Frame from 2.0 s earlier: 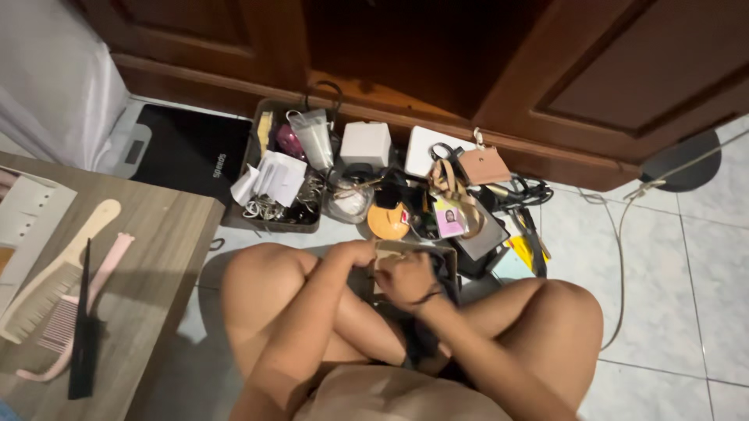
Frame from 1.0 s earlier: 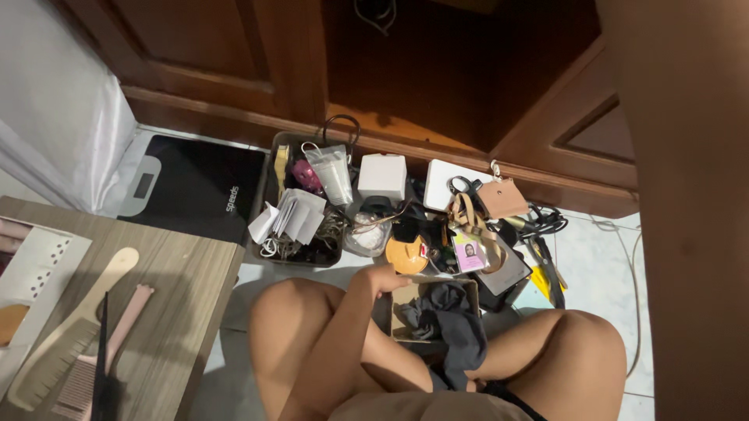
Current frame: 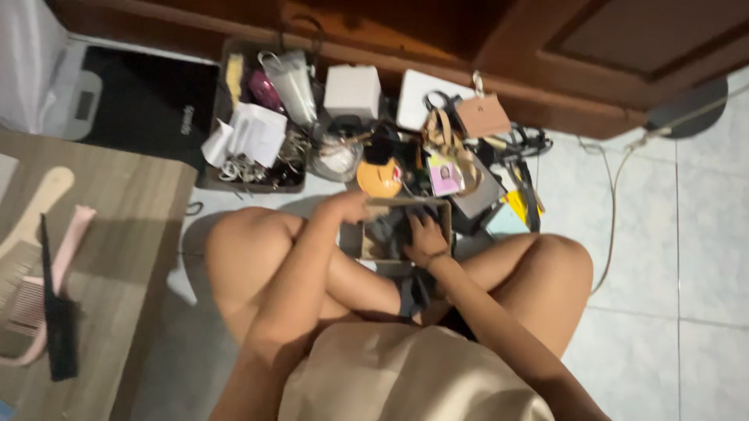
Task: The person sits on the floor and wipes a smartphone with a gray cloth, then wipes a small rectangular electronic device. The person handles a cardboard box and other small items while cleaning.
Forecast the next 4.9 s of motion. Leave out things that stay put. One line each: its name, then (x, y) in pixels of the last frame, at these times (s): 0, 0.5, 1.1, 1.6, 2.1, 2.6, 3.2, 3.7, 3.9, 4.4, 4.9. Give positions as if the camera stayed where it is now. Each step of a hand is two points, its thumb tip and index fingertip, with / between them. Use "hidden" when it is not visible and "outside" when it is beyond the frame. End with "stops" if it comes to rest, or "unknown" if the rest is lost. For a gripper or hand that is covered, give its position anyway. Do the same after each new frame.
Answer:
small open cardboard box: (404, 230) (405, 235) (411, 235) (407, 238) (411, 229) (399, 207) (394, 230) (416, 243) (426, 257) (392, 231) (400, 235)
dark gray cloth: (410, 243) (391, 263) (411, 244) (408, 259) (456, 272) (463, 189) (438, 181) (465, 185) (438, 192) (489, 196) (591, 230)
left hand: (365, 217)/(368, 204) (364, 213)/(368, 203) (369, 219)/(369, 215) (371, 215)/(370, 210) (370, 164)/(384, 178) (346, 157)/(372, 163) (409, 203)/(406, 195) (441, 312)/(430, 297) (433, 324)/(427, 310) (406, 289)/(412, 282) (421, 282)/(427, 273)
right hand: (402, 248)/(410, 215) (384, 254)/(370, 239) (412, 234)/(402, 222) (406, 282)/(421, 255) (452, 217)/(436, 216) (448, 208)/(454, 189) (439, 195)/(436, 187) (462, 194)/(457, 217) (433, 223)/(447, 229) (454, 215)/(470, 206) (592, 217)/(589, 209)

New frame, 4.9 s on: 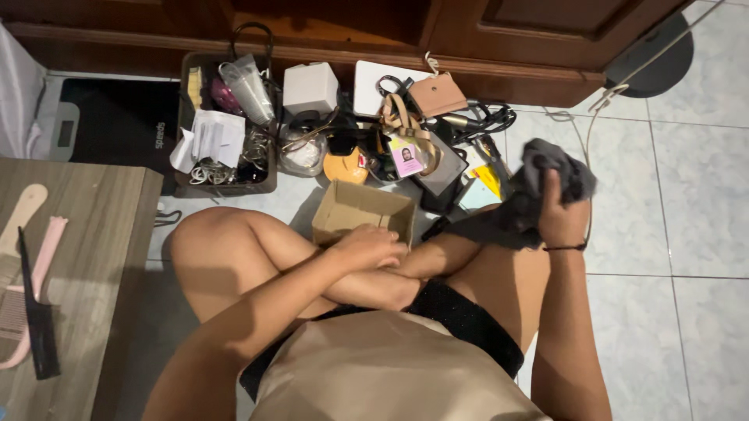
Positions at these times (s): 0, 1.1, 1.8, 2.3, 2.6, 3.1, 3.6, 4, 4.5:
dark gray cloth: (544, 187) (441, 235) (403, 263) (418, 260) (417, 292) (403, 284) stops
pink ID card with beige lanyard: (406, 157) (414, 145) (385, 188) (402, 136) (388, 171) (351, 217) (359, 230) (361, 229) (378, 231)
left hand: (393, 261)/(398, 252) (411, 151)/(419, 136) (362, 178)/(368, 174) (409, 279)/(409, 260) (403, 299)/(405, 283) (386, 282)/(385, 264) (379, 273)/(376, 256) (381, 271)/(377, 253) (386, 243)/(385, 232)
right hand: (543, 174)/(544, 168) (433, 249)/(446, 236) (399, 203)/(402, 167) (421, 155)/(428, 122) (400, 171)/(389, 160) (372, 216)/(366, 204) (375, 229)/(364, 211) (380, 226)/(366, 205) (490, 170)/(483, 151)

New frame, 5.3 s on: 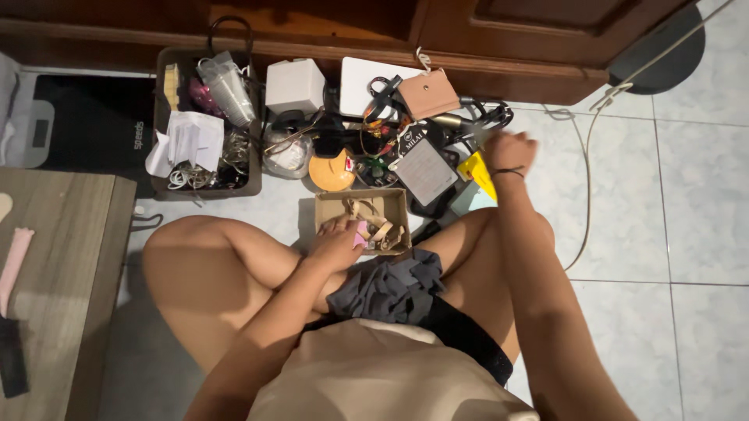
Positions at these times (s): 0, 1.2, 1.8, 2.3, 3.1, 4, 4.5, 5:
pink ID card with beige lanyard: (357, 234) (357, 221) (358, 238) (368, 235) (355, 214) (356, 237) (360, 223) (359, 224)
small white card packet: (480, 136) hidden (380, 203) (361, 201) hidden hidden (358, 241) (358, 241)
left hand: (362, 246)/(357, 219) (360, 242)/(352, 206) (353, 229)/(350, 201) (366, 241)/(375, 235) (354, 236)/(358, 220) (349, 216)/(350, 214) (347, 216)/(347, 210) (346, 217)/(346, 202)
right hand: (493, 139)/(494, 140) (364, 239)/(352, 221) (404, 203)/(400, 196) (386, 200)/(377, 192) (365, 230)/(371, 209) (375, 234)/(364, 227) (365, 224)/(363, 206) (367, 232)/(363, 212)

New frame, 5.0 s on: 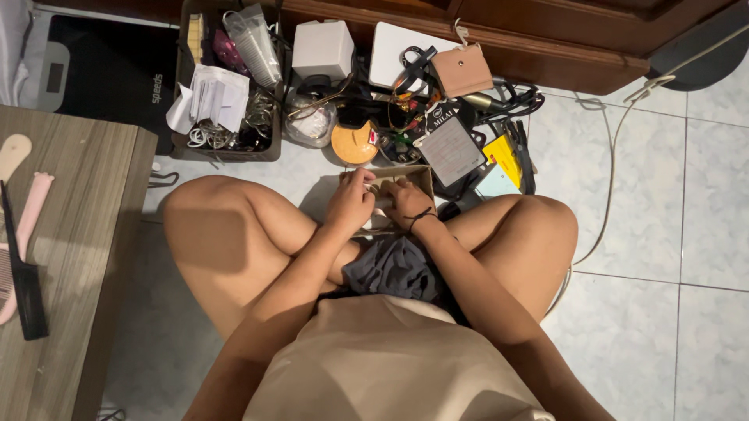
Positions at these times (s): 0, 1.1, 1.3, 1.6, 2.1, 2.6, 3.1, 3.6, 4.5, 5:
small open cardboard box: (387, 193) (387, 193) (387, 193) (383, 197) (383, 198) (383, 198) (383, 198) (388, 193) (386, 198) (374, 206)
pink ID card with beige lanyard: (380, 201) (390, 200) (402, 202) (545, 150) (624, 221) (615, 217) stops
yellow card: (502, 156) (502, 156) (502, 156) (502, 156) (502, 156) (513, 157) (534, 142) (402, 196) (368, 210) (368, 210)
mint green product box: (496, 182) (496, 182) (496, 182) (496, 182) (496, 182) (496, 182) (496, 182) (496, 182) (490, 182) (424, 160)
left hand: (368, 193)/(369, 177) (374, 207)/(377, 204) (377, 212)/(376, 204) (365, 210)/(374, 202) (367, 213)/(368, 194) (372, 220)/(371, 200) (373, 221)/(371, 204) (362, 175)/(365, 167) (369, 182)/(369, 173) (385, 188)/(379, 157)
right hand: (386, 211)/(384, 189) (404, 208)/(408, 205) (422, 196)/(427, 196) (583, 171)/(578, 168) (623, 240)/(622, 237) (523, 150)/(512, 136) (536, 142)/(537, 135) (426, 199)/(413, 177) (497, 186)/(501, 162) (437, 175)/(452, 129)

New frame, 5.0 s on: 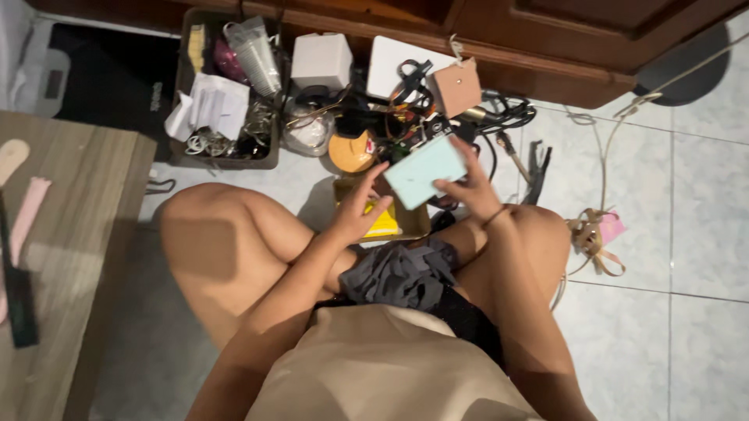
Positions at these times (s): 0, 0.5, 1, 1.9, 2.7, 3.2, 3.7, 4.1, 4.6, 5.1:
dark gray cloth: (398, 275) (398, 275) (398, 275) (388, 164) (399, 181) (400, 204) (404, 235) (395, 283) stops
mint green product box: (425, 171) (392, 193) (379, 189) (378, 201) (401, 243) (379, 205) (370, 202) (343, 167) (347, 168) (354, 163)
gray and black Milai package: (439, 131) (439, 131) (439, 131) (439, 131) (439, 131) (439, 131) (439, 131) (439, 131) (466, 163) (523, 170)
left hand: (386, 197)/(381, 167) (374, 188)/(376, 172) (364, 178)/(361, 165) (363, 184)/(365, 177) (386, 221)/(376, 178) (373, 202)/(378, 176) (322, 172)/(355, 151) (293, 146)/(324, 118) (302, 145)/(332, 124) (307, 144)/(337, 122)
right hand: (438, 185)/(453, 140) (406, 192)/(414, 166) (407, 215)/(406, 204) (399, 172)/(403, 157) (388, 205)/(386, 185) (401, 205)/(391, 193) (413, 209)/(400, 206) (428, 189)/(437, 166) (471, 143)/(492, 136) (535, 153)/(549, 145)

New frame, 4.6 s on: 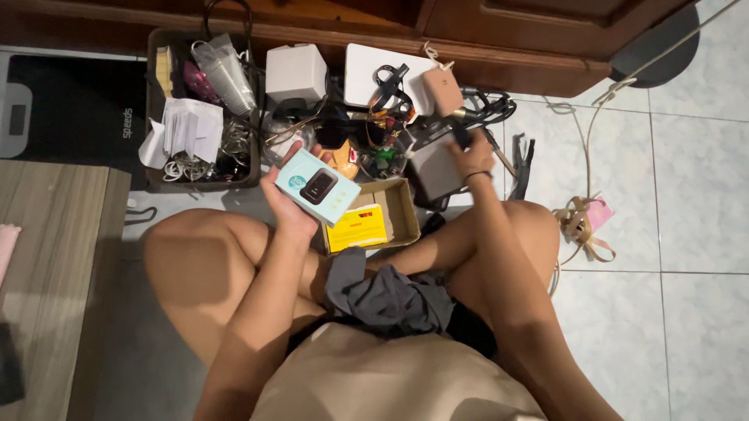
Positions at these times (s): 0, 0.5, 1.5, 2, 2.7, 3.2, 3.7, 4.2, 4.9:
dark gray cloth: (389, 292) (389, 292) (389, 292) (389, 292) (389, 292) (389, 292) (389, 292) (389, 292) (355, 187)
mint green product box: (317, 187) (325, 176) (327, 192) (337, 214) (328, 229) stops
gray and black Milai package: (440, 166) (496, 167) (482, 176) stops
small black rectangular device: hidden (434, 186) (434, 189) (407, 201) (384, 209) (381, 210) (399, 203) (360, 192) (337, 187)
left hand: (273, 166)/(301, 142) (277, 165)/(306, 139) (292, 158)/(325, 149) (332, 167)/(348, 168) (352, 179)/(355, 177) (350, 178)/(354, 177) (349, 178)/(352, 178) (357, 191)/(368, 173) (313, 177)/(361, 175)
right hand: (445, 145)/(465, 135) (509, 147)/(522, 138) (442, 187)/(450, 168) (410, 204)/(401, 193) (375, 213)/(378, 197) (371, 216)/(384, 193) (408, 200)/(394, 192) (386, 233)/(374, 208) (329, 201)/(331, 180)

